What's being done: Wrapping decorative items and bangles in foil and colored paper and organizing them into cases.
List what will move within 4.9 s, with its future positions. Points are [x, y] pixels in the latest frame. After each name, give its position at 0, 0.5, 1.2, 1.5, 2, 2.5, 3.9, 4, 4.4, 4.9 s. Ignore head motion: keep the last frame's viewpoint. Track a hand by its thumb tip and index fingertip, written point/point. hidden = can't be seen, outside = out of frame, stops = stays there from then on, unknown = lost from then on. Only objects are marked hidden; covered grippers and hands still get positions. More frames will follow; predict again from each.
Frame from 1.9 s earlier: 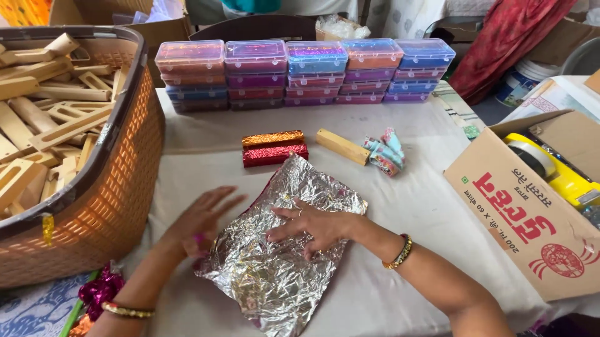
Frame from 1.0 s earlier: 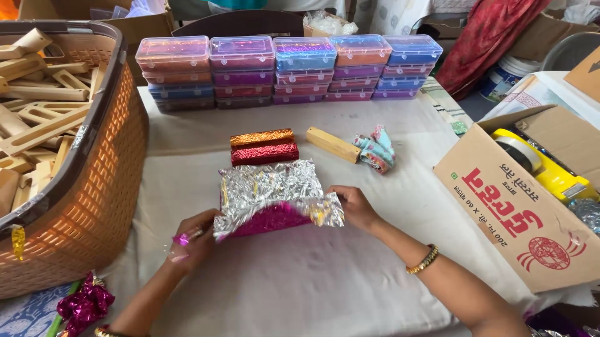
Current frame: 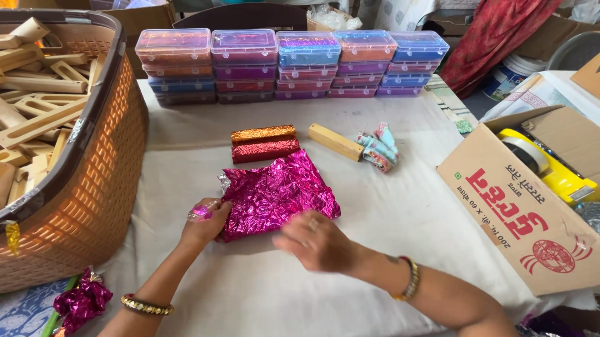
magenta and silver foil sheet: [277, 195] [269, 193] [274, 194] [274, 194] [274, 194] [271, 199] [282, 206] [282, 206] [278, 210] [274, 203]
wooden block: [336, 142] [336, 142] [336, 142] [336, 142] [336, 142] [336, 142] [284, 222] [283, 223] stops
tape scrap with pink foil: [201, 213] [221, 236] [249, 218] [250, 217] [248, 219] [298, 246] [214, 253] [211, 259] [218, 279] [211, 270]
left hand: [230, 202]/[224, 221] [244, 200]/[245, 186] [273, 207]/[259, 177] [266, 212]/[257, 179] [273, 206]/[259, 177] [302, 246]/[311, 208] [235, 244]/[243, 229] [232, 244]/[244, 229] [243, 272]/[263, 249] [250, 249]/[257, 238]
right hand: [291, 229]/[286, 222] [279, 214]/[270, 190] [291, 197]/[287, 170] [259, 204]/[252, 180] [292, 198]/[292, 168] [308, 181]/[303, 160] [307, 225]/[298, 204] [306, 227]/[296, 205] [303, 231]/[294, 213] [304, 232]/[293, 208]

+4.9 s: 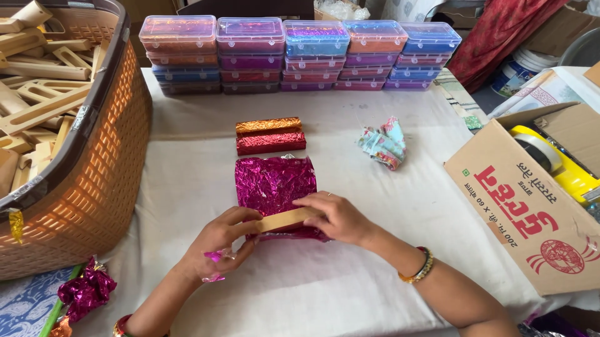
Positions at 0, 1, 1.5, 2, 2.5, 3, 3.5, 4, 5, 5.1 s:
tape scrap with pink foil: [214, 261] [206, 234] [208, 230] [233, 261] [235, 244] [240, 237] [232, 200] [214, 192] [211, 195] [212, 197]
left hand: [253, 242]/[260, 231] [252, 219]/[247, 218] [251, 218]/[251, 216] [254, 221]/[256, 211] [265, 221]/[268, 204] [262, 214]/[269, 199] [263, 195]/[263, 194] [255, 186]/[238, 165] [255, 197]/[248, 196] [255, 196]/[246, 197]
right hand: [308, 226]/[296, 202] [310, 208]/[311, 204] [303, 230]/[300, 213] [303, 230]/[297, 208] [301, 218]/[296, 199] [302, 210]/[297, 193] [297, 197]/[296, 187] [293, 206]/[296, 192] [296, 204]/[297, 187] [297, 197]/[302, 173]

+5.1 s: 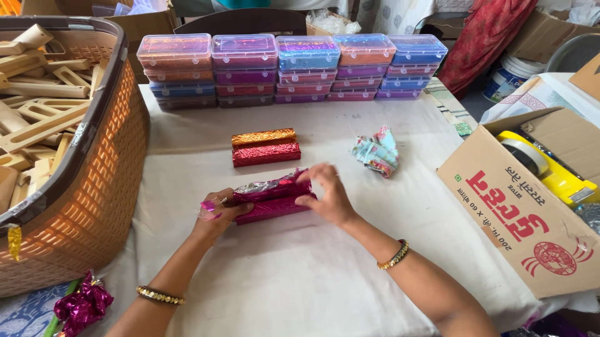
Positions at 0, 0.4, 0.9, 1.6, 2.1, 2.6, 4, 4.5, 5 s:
magenta and silver foil sheet: [272, 198] [275, 208] [277, 208] [287, 208] [280, 209] stops
tape scrap with pink foil: [209, 209] [208, 212] [217, 232] [222, 236] [382, 239] [588, 246] stops
left hand: [252, 207]/[243, 208] [251, 208]/[247, 207] [250, 220]/[255, 204] [248, 228]/[249, 211] [247, 222]/[255, 210] stops
right hand: [293, 206]/[298, 182] [300, 205]/[300, 198] [314, 207]/[303, 204] [224, 243]/[214, 220] [385, 234]/[386, 230] outside unknown

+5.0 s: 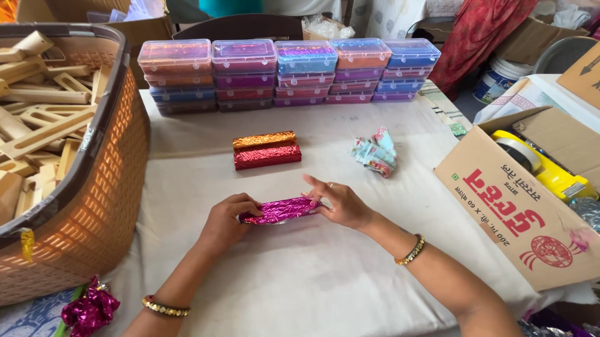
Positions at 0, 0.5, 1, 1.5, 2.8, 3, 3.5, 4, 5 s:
magenta and silver foil sheet: [279, 210] [286, 212] [286, 213] [286, 209] [273, 175] [273, 172] [272, 165] [275, 163] [271, 160]
left hand: [251, 224]/[258, 212] [257, 214]/[258, 208] [257, 208]/[258, 205] [262, 225]/[262, 214] [251, 178]/[247, 169] [250, 185]/[249, 168] [250, 174]/[248, 159] [262, 161]/[257, 143] [302, 177]/[302, 169]
right hand: [316, 209]/[301, 177] [312, 202]/[312, 169] [313, 223]/[311, 174] [312, 211]/[317, 167] [295, 163]/[307, 136] [296, 162]/[308, 135] [294, 154]/[313, 132] [301, 155]/[304, 125] [476, 188]/[480, 185]

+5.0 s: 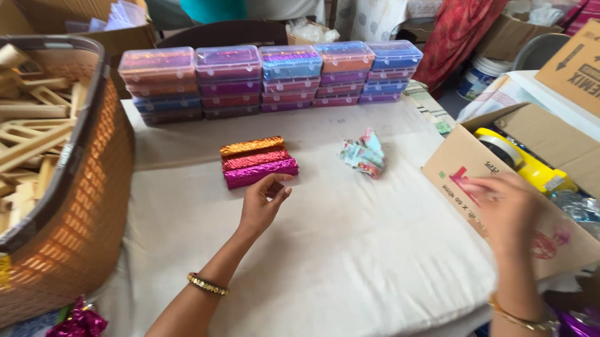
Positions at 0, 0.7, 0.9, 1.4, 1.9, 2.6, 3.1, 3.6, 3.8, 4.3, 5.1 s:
empty clear plastic case: hidden hidden hidden hidden hidden hidden hidden [396, 198] [294, 216] stops
tiny pink foil scrap: hidden hidden hidden hidden hidden hidden hidden hidden hidden [285, 220] [211, 201]
left hand: [291, 188]/[290, 179] [300, 205]/[302, 192] [301, 213]/[303, 201] [300, 222]/[303, 213] [300, 226]/[303, 219] [303, 227]/[306, 220] [300, 227]/[303, 219] [285, 181]/[290, 176] [260, 174]/[264, 169] [302, 227]/[300, 215] [194, 214]/[195, 175]
right hand: [463, 190]/[467, 186] [533, 199]/[556, 166] [531, 243]/[551, 209] [574, 294]/[574, 261] [573, 296]/[561, 271] [556, 295]/[550, 276] [555, 286]/[536, 276] [422, 229]/[421, 200] [341, 240]/[319, 232] [300, 219]/[308, 210] [353, 157]/[354, 145]

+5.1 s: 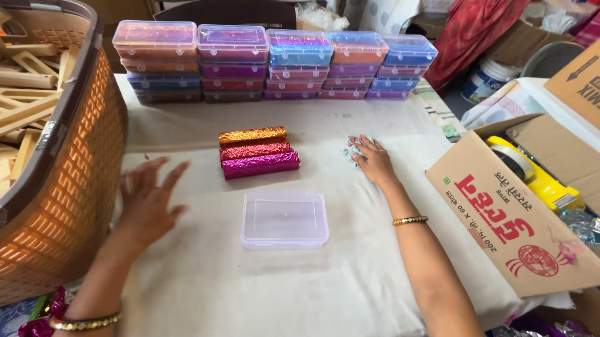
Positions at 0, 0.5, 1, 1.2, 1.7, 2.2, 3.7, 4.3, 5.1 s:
light blue floral cloth: [357, 152] [293, 163] [277, 195] [259, 212] [278, 193] [300, 186] [274, 206] [315, 170] [302, 184]
empty clear plastic case: [284, 218] [288, 210] [285, 208] [293, 203] [286, 207] [280, 209] [292, 196] [281, 197] [269, 194]
tiny pink foil scrap: [202, 214] [151, 197] stops
left hand: [182, 207]/[186, 166] [272, 252]/[247, 172] [272, 251]/[240, 173] [269, 251]/[242, 174] [270, 249]/[242, 173] [273, 247]/[244, 172] [273, 226]/[254, 189] [263, 213]/[262, 198] [271, 215]/[260, 188]
right hand: [353, 156]/[355, 144] [315, 176]/[300, 158] [281, 209]/[270, 188] [259, 226]/[250, 199] [281, 209]/[268, 184] [295, 200]/[287, 179] [300, 218]/[289, 203] [316, 191]/[311, 166] [295, 196]/[292, 172]

